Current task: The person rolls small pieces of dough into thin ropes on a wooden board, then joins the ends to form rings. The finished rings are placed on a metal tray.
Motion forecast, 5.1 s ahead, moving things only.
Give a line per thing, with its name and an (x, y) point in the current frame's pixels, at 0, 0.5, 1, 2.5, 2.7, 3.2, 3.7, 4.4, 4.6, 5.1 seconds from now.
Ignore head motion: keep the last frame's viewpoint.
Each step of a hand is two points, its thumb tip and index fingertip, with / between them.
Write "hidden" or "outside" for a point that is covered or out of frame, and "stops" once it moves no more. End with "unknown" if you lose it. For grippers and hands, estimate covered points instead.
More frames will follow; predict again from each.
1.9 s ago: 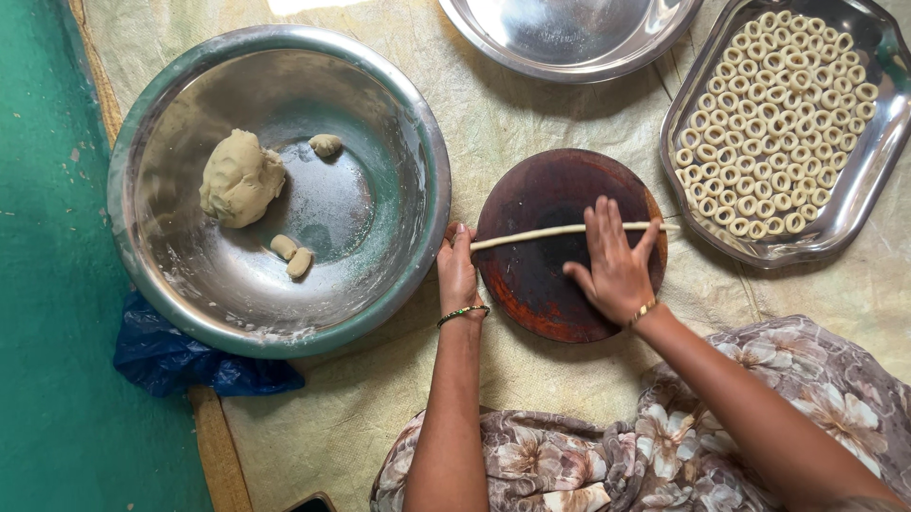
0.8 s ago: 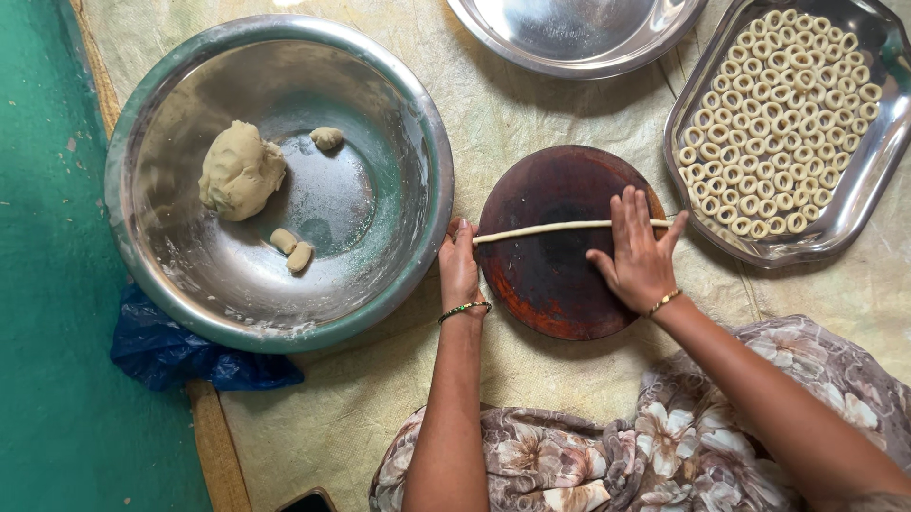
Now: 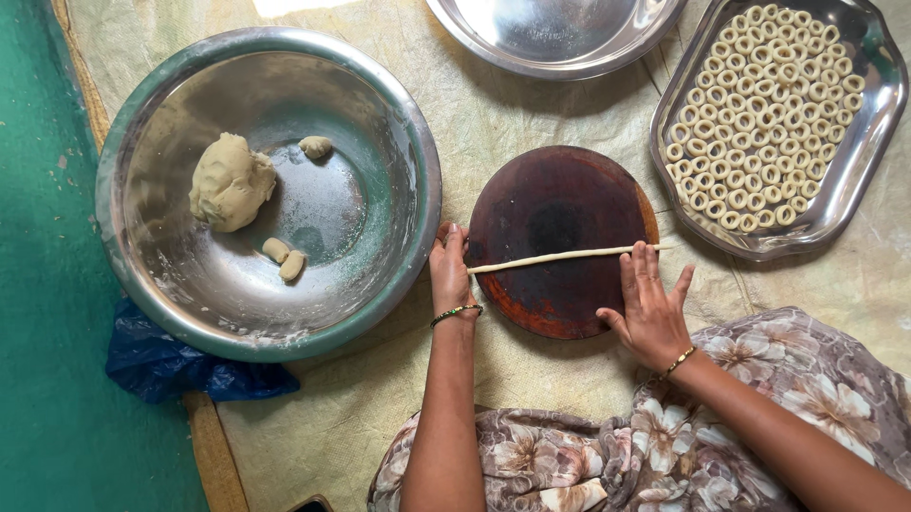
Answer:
long dough rope: (568, 255) (568, 232) (569, 257) (567, 224) (567, 227) (569, 226) (570, 226) (566, 231) (552, 236) (551, 243)
left hand: (455, 225)/(460, 222) (454, 226)/(458, 222) (453, 226)/(458, 222) (475, 249)/(474, 241) (473, 253)/(471, 246) (498, 250)/(488, 230) (490, 257)/(486, 247) (521, 249)/(516, 225) (529, 248)/(525, 235) (548, 249)/(541, 244)
right hand: (599, 311)/(626, 253) (596, 273)/(626, 218) (616, 321)/(643, 262) (660, 221)/(660, 203) (659, 219)/(660, 204) (653, 224)/(653, 207) (654, 223)/(655, 205) (594, 241)/(595, 224) (559, 244)/(557, 226) (554, 248)/(552, 240)

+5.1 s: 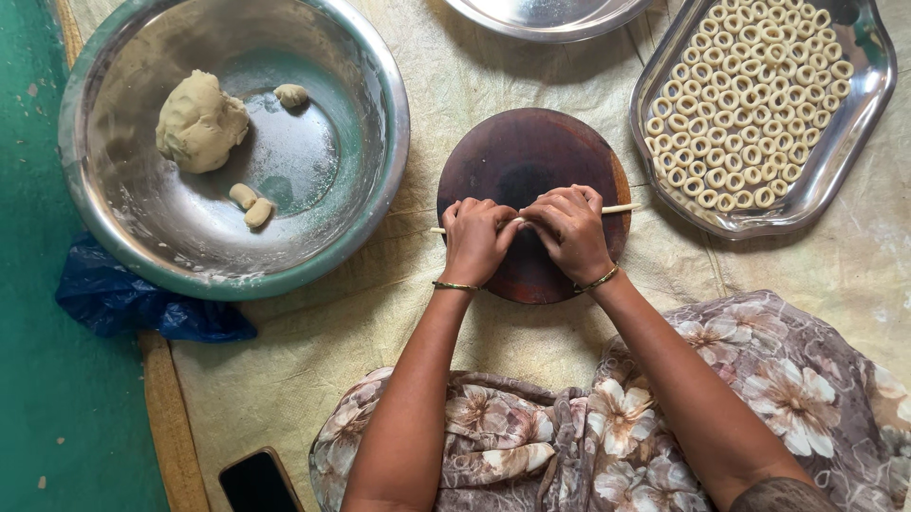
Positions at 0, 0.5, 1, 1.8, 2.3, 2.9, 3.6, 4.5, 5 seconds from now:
long dough rope: (524, 216) (603, 208) (586, 210) (576, 204) (524, 210) (528, 235) (528, 219) (534, 187) (541, 247)
short bent dough rope: hidden (489, 197) (489, 189) (500, 136) stops
left hand: (522, 223)/(515, 218) (500, 199)/(495, 196) (466, 178)/(466, 168) stops
right hand: (528, 222)/(526, 214) (527, 222)/(525, 205) (506, 196)/(503, 186) (523, 206)/(527, 193) (473, 228)/(475, 201) (530, 301)/(550, 240) (536, 277)/(557, 210) (541, 145)/(571, 95) (582, 237)/(598, 186)

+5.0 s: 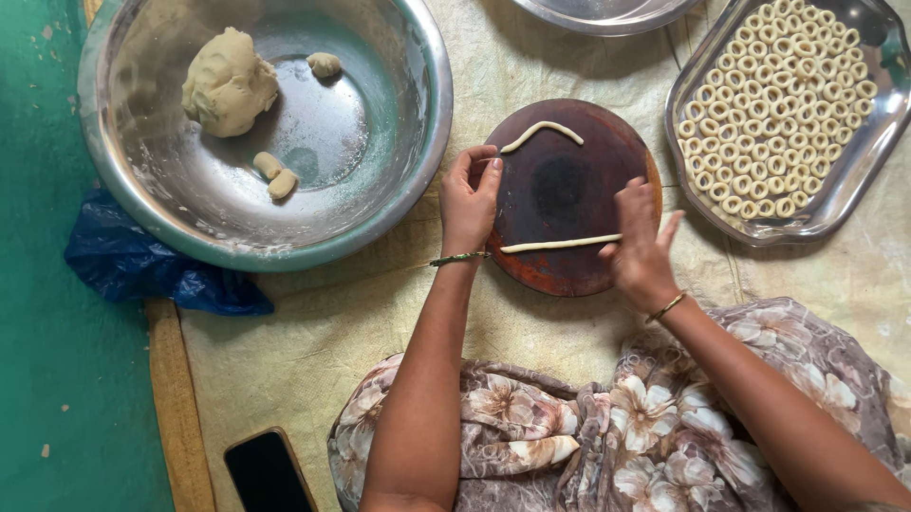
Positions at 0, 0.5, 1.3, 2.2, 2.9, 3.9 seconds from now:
long dough rope: (567, 243) (563, 215) (567, 237) (568, 230) (572, 196) (567, 207)
right hand: (607, 237)/(628, 187) (599, 166)/(621, 122) (572, 251)/(588, 190) (522, 238)/(532, 175) (490, 154)/(497, 100) (476, 182)/(482, 131)

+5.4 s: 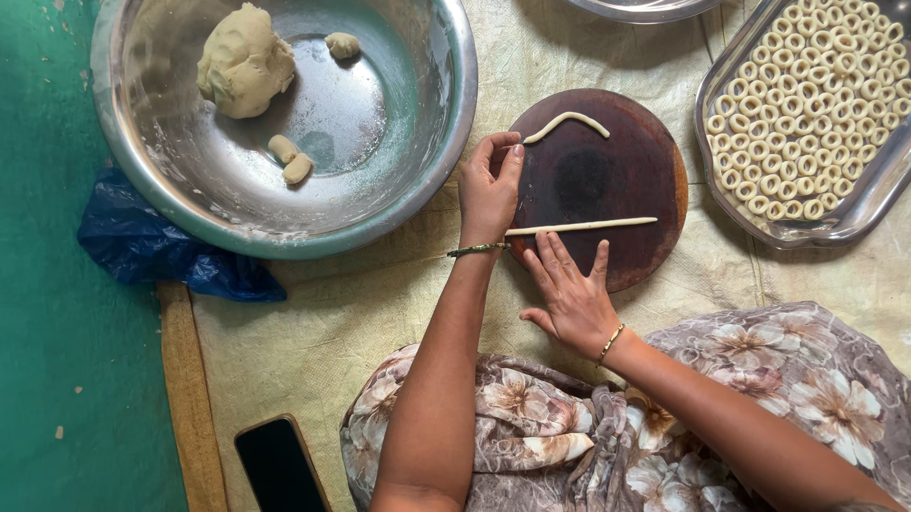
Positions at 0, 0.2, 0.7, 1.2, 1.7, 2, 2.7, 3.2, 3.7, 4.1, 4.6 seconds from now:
long dough rope: (581, 226) (579, 210) (580, 216) (581, 192) (583, 230) (578, 189) (582, 243) (586, 199) (583, 223) (584, 196) (584, 215)
right hand: (517, 310)/(529, 244) (511, 279)/(528, 214) (541, 291)/(560, 225) (563, 223)/(591, 162) (567, 301)/(584, 236) (561, 219)/(588, 157) (574, 319)/(592, 257) (558, 257)/(577, 193) (546, 298)/(563, 234) (531, 254)/(549, 190) (519, 289)/(534, 224)

